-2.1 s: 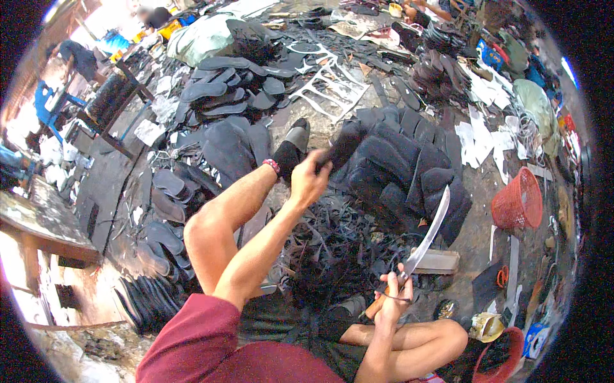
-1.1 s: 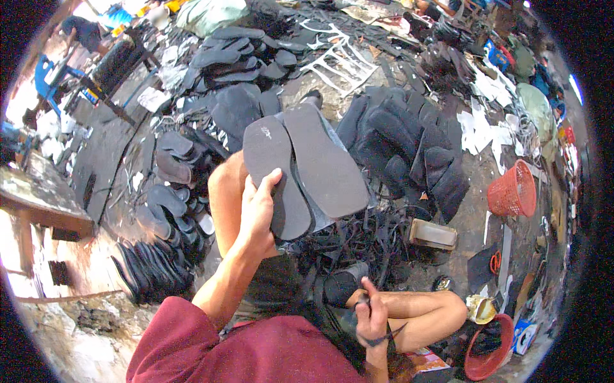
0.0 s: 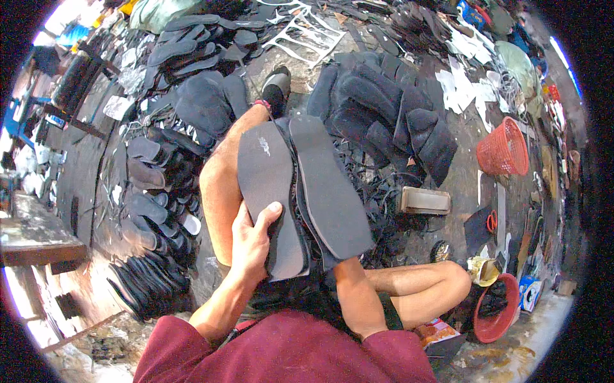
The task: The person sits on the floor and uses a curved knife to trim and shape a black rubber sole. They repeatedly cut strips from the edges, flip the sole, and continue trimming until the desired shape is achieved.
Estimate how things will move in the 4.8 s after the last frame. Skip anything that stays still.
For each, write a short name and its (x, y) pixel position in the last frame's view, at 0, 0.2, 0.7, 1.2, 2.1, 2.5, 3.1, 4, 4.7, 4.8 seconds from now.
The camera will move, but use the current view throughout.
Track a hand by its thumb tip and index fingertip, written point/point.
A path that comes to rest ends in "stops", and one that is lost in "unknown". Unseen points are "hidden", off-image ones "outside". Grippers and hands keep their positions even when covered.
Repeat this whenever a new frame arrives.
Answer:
curved knife with wooden handle: (299, 206) (289, 213) (261, 232) (224, 230) (333, 232) (300, 201) (240, 159) (248, 229) (339, 224) (340, 244)
black rubber sole with small white mark: (272, 199) (274, 228) (260, 275) (266, 280) (277, 177) (281, 207) (277, 251) (268, 287) (292, 178) (290, 180)
plain black rubber sole: (329, 190) (346, 223) (346, 273) (369, 253) (342, 226) (332, 216) stops
left hand: (281, 205)/(270, 190) (273, 223)/(265, 196) (258, 237)/(263, 230) (279, 254)/(279, 239) (285, 183)/(291, 177) (294, 227)/(288, 213) (265, 220)/(268, 200) (290, 254)/(294, 240) (314, 181)/(308, 165) (308, 183)/(306, 168)
right hand: (306, 217)/(312, 191) (321, 244)/(328, 214) (324, 267)/(329, 242) (332, 234)/(320, 213) (356, 282)/(360, 259) (341, 252)/(344, 221) (303, 224)/(303, 191) (318, 231)/(292, 206) (359, 280)/(375, 250) (359, 293)/(376, 266)

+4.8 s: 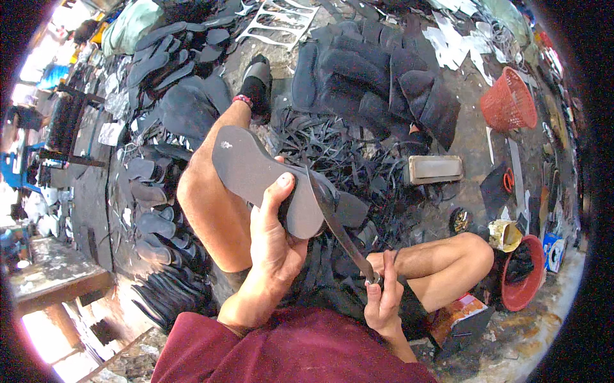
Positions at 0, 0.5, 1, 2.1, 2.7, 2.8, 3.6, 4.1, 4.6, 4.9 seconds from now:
curved knife with wooden handle: (341, 233) (264, 210) (382, 146) (385, 162) (316, 242) (309, 236) (295, 238) (264, 223) (285, 160) (358, 208)
black rubber sole with small white mark: (267, 180) (266, 202) (230, 201) (146, 311) stops
plain black rubber sole: (345, 204) (345, 204) (345, 204) (295, 191) (280, 233) (282, 233) (274, 277) (280, 292) (245, 252) (278, 166)
left hand: (284, 180)/(283, 162) (294, 239)/(288, 222) (253, 280)/(208, 230) (283, 209)/(260, 183) (265, 223)/(257, 199) (265, 224)/(256, 200) (239, 224)/(254, 212) (271, 244)/(274, 230) (212, 254)/(247, 207) (288, 187)/(287, 169)
right hand: (369, 282)/(383, 250) (329, 250)/(327, 216) (375, 182)/(415, 148) (368, 229)/(377, 199) (366, 275)/(358, 257) (356, 269)/(347, 250) (335, 272)/(325, 253) (335, 236)/(320, 210) (358, 219)/(339, 195) (384, 267)/(394, 235)

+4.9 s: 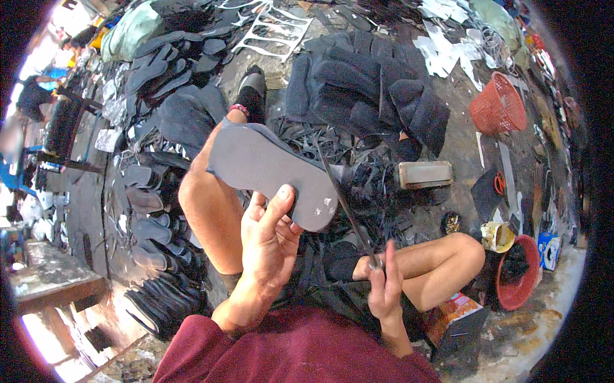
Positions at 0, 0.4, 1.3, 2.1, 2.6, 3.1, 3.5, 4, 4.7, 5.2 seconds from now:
curved knife with wooden handle: (350, 213) (286, 208) (288, 225) (268, 235) (333, 210) (330, 239) (265, 201) (279, 212) (411, 157) (430, 154)
plain black rubber sole: (273, 174) (284, 212) (262, 268) (294, 289) (248, 168) (257, 196) (252, 202) (252, 206) (317, 217) (318, 200)
left hand: (284, 191)/(283, 175) (301, 250)/(293, 220) (243, 216)/(254, 206) (302, 263)/(302, 247) (262, 180)/(257, 168) (271, 216)/(269, 206) (277, 237)/(267, 216) (274, 241)/(267, 220) (266, 228)/(235, 194) (336, 278)/(240, 233)
right hand: (376, 268)/(385, 237) (345, 255)/(335, 234) (331, 264)/(327, 230) (365, 248)/(344, 228) (368, 264)/(366, 242) (373, 267)/(365, 249) (325, 236)/(309, 209) (341, 248)/(331, 227) (352, 196)/(370, 166) (369, 168)/(379, 155)

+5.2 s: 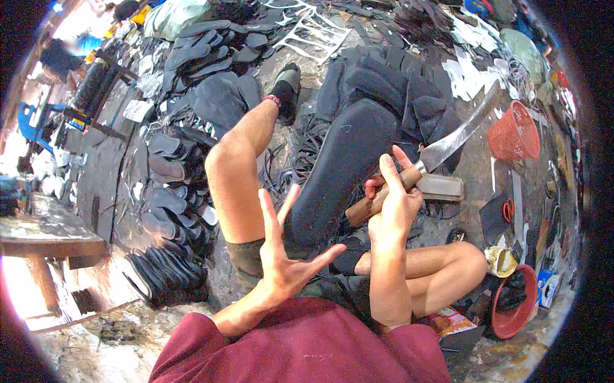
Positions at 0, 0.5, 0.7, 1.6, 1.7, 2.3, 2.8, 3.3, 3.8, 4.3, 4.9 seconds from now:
curved knife with wooden handle: (441, 151) (374, 152) (382, 155) (426, 95) (464, 86) (446, 150) (362, 224) (344, 231) (308, 185) (290, 141) (337, 176)
plain black rubber sole: (338, 177) (134, 195) (137, 282) hidden hidden hidden hidden hidden hidden hidden hidden
black rubber sole with white patch: hidden hidden hidden (438, 88) (425, 94) (379, 227) (272, 144) (278, 157) (283, 174) (288, 184) (269, 207)
black rubber sole with white speckles: hidden hidden hidden (450, 103) (445, 107) (371, 268) (322, 122) (322, 124) (334, 164) (345, 184) (364, 147)
left hand: (343, 255)/(262, 194) (147, 226)/(128, 221) (140, 289)/(135, 293) (196, 194)/(186, 179) (198, 187)/(187, 172) (356, 249)/(364, 220) (278, 141)/(257, 127) (283, 150)/(266, 143) (290, 180)/(268, 162) (295, 200)/(273, 174) (258, 156)/(271, 158)
right hand: (387, 155)/(396, 149) (361, 184)/(385, 166) (380, 185)/(385, 178) (422, 122)/(433, 118) (443, 112)/(454, 112) (432, 193)/(438, 184) (382, 278)/(379, 259) (361, 277)/(367, 258) (340, 243)/(342, 229) (320, 211)/(324, 187) (342, 240)/(349, 209)

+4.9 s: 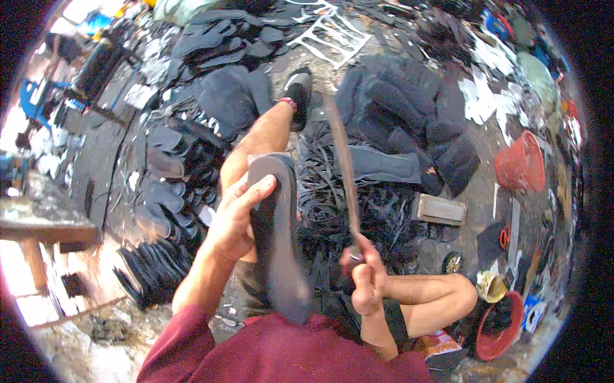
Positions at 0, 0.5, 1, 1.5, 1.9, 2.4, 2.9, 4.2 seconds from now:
curved knife with wooden handle: (350, 201) (304, 237) (261, 214) (395, 170) (355, 260) (332, 236) (330, 169) (309, 242)
black rubber sole with white patch: (278, 235) (266, 259) (282, 271) (335, 153) (314, 175) (290, 199) (294, 212) (265, 254)
left hand: (270, 179)/(283, 179) (274, 220)/(283, 211) (311, 254)/(315, 237) (340, 190)/(329, 155) (325, 195)/(318, 171) (285, 223)/(289, 201) (295, 245)/(292, 216) (251, 207)/(266, 205)
right hand: (349, 268)/(358, 235) (338, 271)/(335, 252) (329, 212)/(309, 203) (385, 252)/(384, 217) (370, 304)/(372, 286) (359, 275)/(357, 255) (347, 223)/(347, 205) (336, 268)/(337, 249)

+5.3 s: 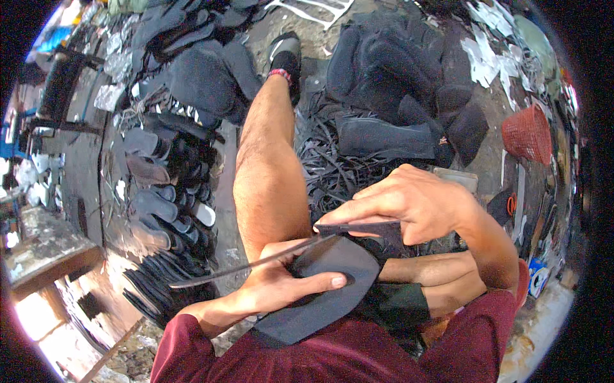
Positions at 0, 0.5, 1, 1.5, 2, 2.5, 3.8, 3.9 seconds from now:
curved knife with wooden handle: (273, 258) (394, 207) (356, 239) (399, 193) (489, 167) (451, 191) (459, 207) (464, 210)
black rubber sole with white patch: (317, 292) (121, 137) (240, 163) (291, 193) (394, 204) outside (261, 16) (261, 16)
black rubber sole with white speckles: (386, 139) (386, 139) (386, 139) (386, 139) (386, 139) (386, 139) (387, 204) (382, 203)
left hand: (342, 279)/(338, 253) (157, 188)/(152, 163) (292, 218)/(265, 168) (348, 265)/(334, 219) (341, 274)/(346, 239) (308, 51)/(278, 32) (367, 200)/(386, 188) (356, 197)/(368, 176)
right hand: (362, 242)/(324, 214) (403, 243)/(389, 233) (394, 281)/(395, 261) (400, 239)/(406, 207) (434, 193)/(449, 169) (428, 217)/(432, 203) (431, 254)/(429, 227) (418, 263)/(424, 233)

